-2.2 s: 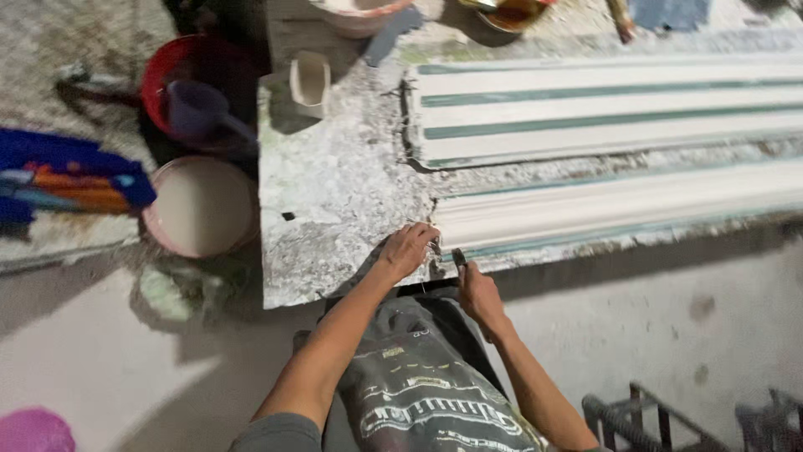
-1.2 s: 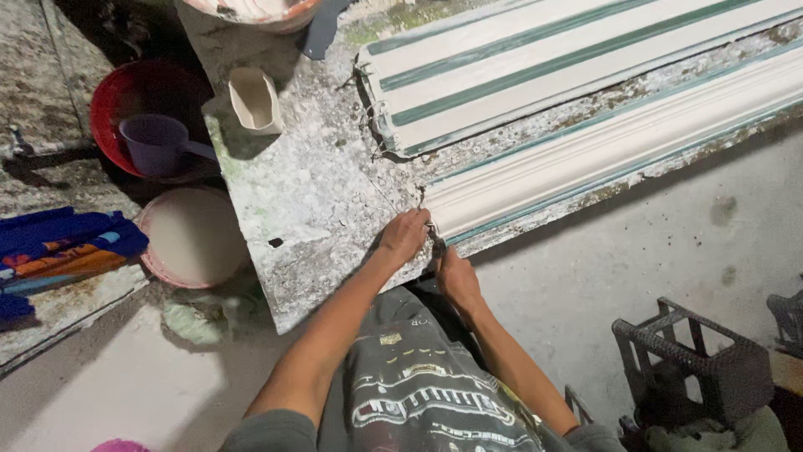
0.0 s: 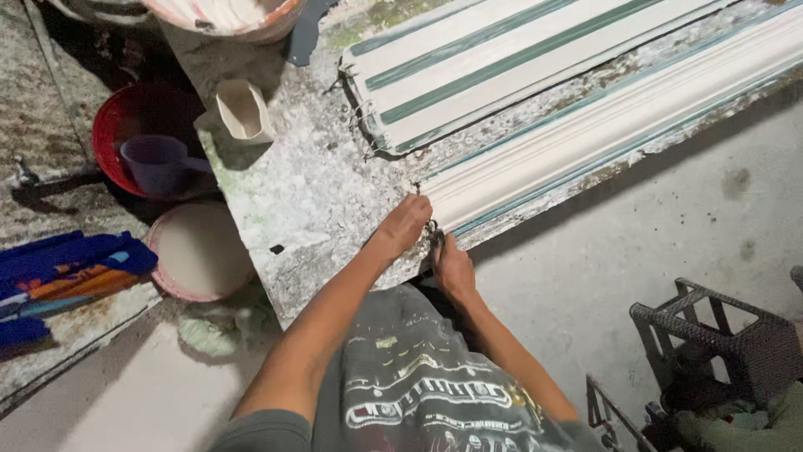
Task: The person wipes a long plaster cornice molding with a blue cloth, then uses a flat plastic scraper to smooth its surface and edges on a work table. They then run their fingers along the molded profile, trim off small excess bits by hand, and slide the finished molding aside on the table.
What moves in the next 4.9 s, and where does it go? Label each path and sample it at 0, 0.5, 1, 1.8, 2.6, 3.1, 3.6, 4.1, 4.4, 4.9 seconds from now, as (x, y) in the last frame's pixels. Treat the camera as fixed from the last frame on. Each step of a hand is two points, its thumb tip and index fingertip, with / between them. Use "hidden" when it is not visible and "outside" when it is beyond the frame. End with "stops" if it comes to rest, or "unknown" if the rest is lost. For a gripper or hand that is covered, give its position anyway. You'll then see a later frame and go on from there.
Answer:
plaster-stained hand scraper: (438, 249) (436, 253) (431, 245) (436, 256) (443, 254) (443, 250) (463, 270) (479, 233) (494, 256) (485, 261)
left hand: (423, 216)/(432, 213) (435, 216)/(437, 214) (443, 209)/(451, 205) (443, 214)/(451, 198) (452, 211)/(444, 192) (454, 206)/(455, 208) (456, 202)/(457, 205) (439, 202)/(436, 205) (457, 197)/(453, 200) (503, 160)/(479, 155)
right hand: (433, 234)/(442, 233) (430, 245)/(440, 240) (430, 239)/(439, 239) (434, 255)/(442, 245) (440, 251)/(451, 248) (441, 247)/(448, 242) (433, 234)/(440, 236) (463, 209)/(475, 214) (467, 240)/(473, 244) (463, 237)/(471, 234)

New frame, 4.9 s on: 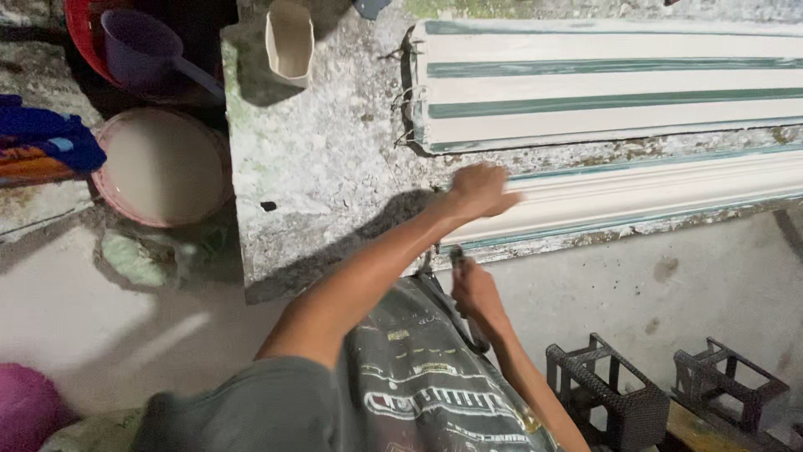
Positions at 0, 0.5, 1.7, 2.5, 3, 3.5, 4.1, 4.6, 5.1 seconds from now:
plaster-stained hand scraper: (465, 289) (467, 249) (452, 259) (462, 240) (450, 249) (435, 305) (417, 278) (410, 263) (398, 286)
left hand: (517, 203)/(495, 187) (451, 234)/(450, 224) (436, 206)/(442, 196) (426, 206)/(437, 197) (422, 207)/(430, 193) (422, 223)/(452, 213) (428, 231)/(433, 229) stops
right hand: (452, 259)/(460, 259) (451, 220)/(454, 230) (439, 230)/(452, 232) (431, 232)/(443, 238) (426, 208)/(438, 217) (429, 286)/(429, 262) (430, 242)/(428, 234) (408, 241)/(412, 236) (400, 281)/(405, 267)

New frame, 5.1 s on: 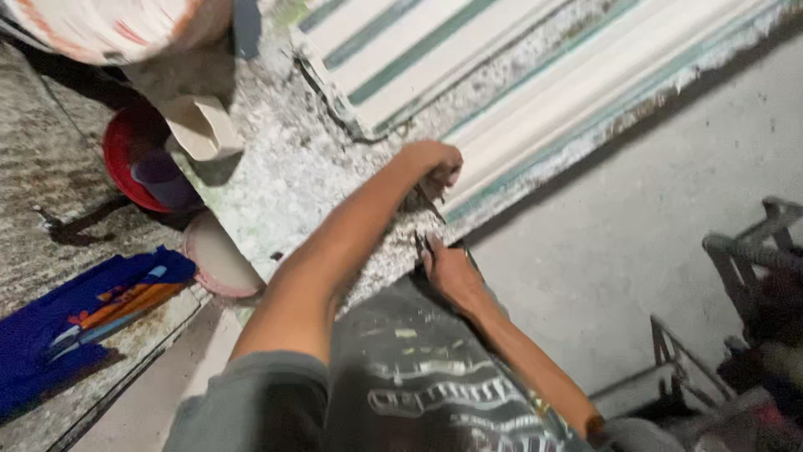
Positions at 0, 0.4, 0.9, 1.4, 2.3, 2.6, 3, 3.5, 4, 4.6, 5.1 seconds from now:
plaster-stained hand scraper: (429, 255) (426, 229) (423, 243) (441, 245) (412, 237) (391, 205) (312, 272) (298, 251) (313, 296) (494, 237) (472, 231)
left hand: (441, 189)/(443, 183) (444, 185)/(447, 177) (393, 160)/(404, 151) (384, 194)/(382, 165) (332, 217)/(321, 204) (290, 240)/(278, 233) (261, 282)/(276, 276) (259, 277)/(281, 254) (264, 284)/(292, 256) (227, 336)/(200, 350) (377, 222)/(360, 192)
right hand: (427, 250)/(430, 234) (396, 214)/(403, 204) (407, 233)/(411, 213) (428, 232)/(432, 206) (408, 243)/(401, 212) (355, 205)/(362, 178) (285, 281)/(296, 286) (297, 249)/(272, 243) (312, 300)/(304, 287) (460, 227)/(458, 201) (485, 180)/(479, 185)

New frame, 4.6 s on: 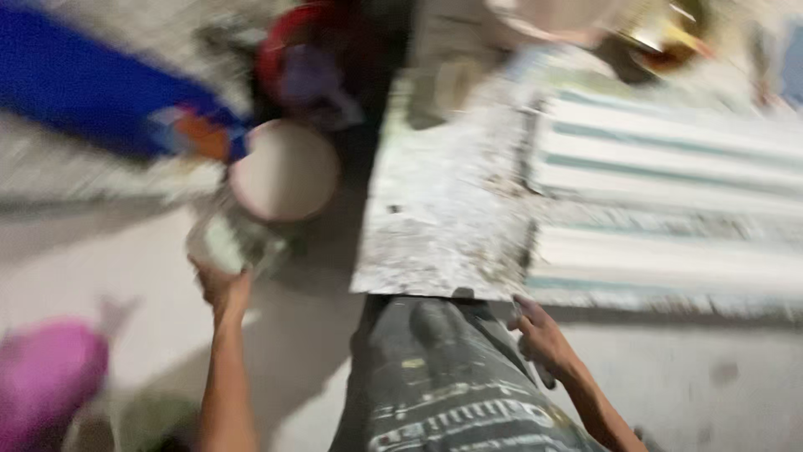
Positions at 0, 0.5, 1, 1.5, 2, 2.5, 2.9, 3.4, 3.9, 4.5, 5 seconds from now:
plaster-stained hand scraper: (533, 342) (517, 325) (509, 308) (617, 307) (529, 305) (680, 310) (716, 314) (724, 316) (654, 311) outside (740, 316)
left hand: (243, 264)/(200, 257) (466, 270)/(467, 239) (480, 276)/(484, 260) (499, 261)/(500, 250) (521, 270)/(522, 257) (605, 285)/(618, 262) (598, 283)/(609, 263) (602, 285)/(611, 264) (629, 286)/(640, 262) (767, 296)/(781, 279) (744, 288)/(753, 275)
right hand: (515, 317)/(516, 297) (553, 297)/(542, 296) (541, 287)/(537, 284) (660, 292)/(646, 296) (562, 291)/(553, 288) (720, 295)/(701, 293) (750, 301)/(741, 300) (756, 300)/(738, 294) (680, 298)/(665, 296) outside (774, 307)/(754, 303)

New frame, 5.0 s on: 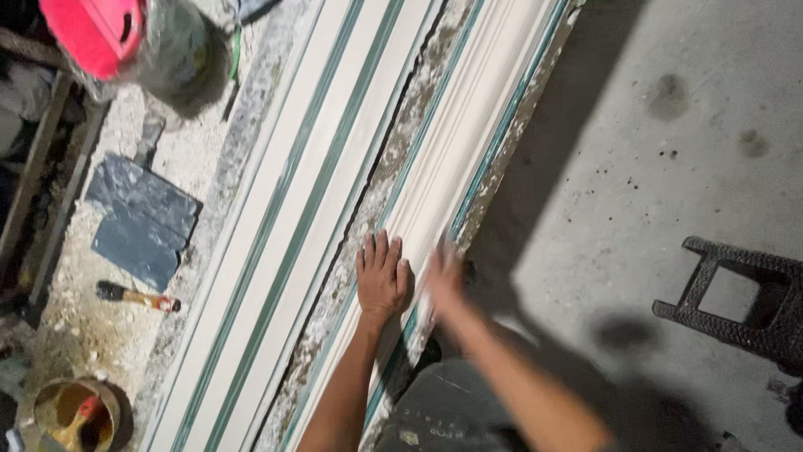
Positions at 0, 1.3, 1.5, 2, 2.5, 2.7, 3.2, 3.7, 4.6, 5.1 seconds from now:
plaster-stained hand scraper: (434, 276) outside outside (554, 45) (482, 184) (537, 58) outside (561, 13) outside outside
left hand: (403, 259)/(397, 233) (484, 89)/(473, 63) (472, 103)/(464, 85) (470, 103)/(466, 86) (477, 94)/(474, 75) (491, 72)/(477, 56) outside outside outside outside
right hand: (436, 236)/(442, 228) outside outside outside (483, 136)/(489, 129) (533, 9)/(528, 23) outside outside outside outside

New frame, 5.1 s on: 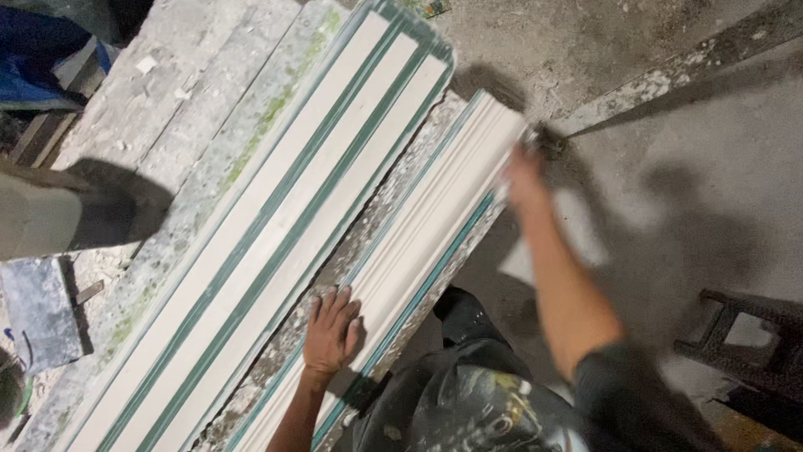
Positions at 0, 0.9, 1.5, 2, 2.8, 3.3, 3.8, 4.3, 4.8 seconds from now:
plaster-stained hand scraper: (512, 176) (520, 169) (501, 204) (476, 231) (504, 249) (506, 277) (502, 232) (481, 213) (499, 188)
left hand: (355, 322)/(356, 304) (417, 259)/(413, 233) (416, 256)/(412, 229) (416, 255)/(410, 229) (411, 262)/(406, 236) (410, 261)/(405, 234) (419, 264)/(405, 232) (419, 273)/(401, 232) (419, 276)/(402, 237)
right hand: (506, 142)/(507, 151) (518, 130)/(502, 144) (524, 172)/(503, 181) (502, 175)/(482, 187) (499, 253)/(506, 246) (484, 251)/(482, 264) (514, 195)/(504, 202) (500, 176)/(489, 184) (508, 148)/(500, 156)

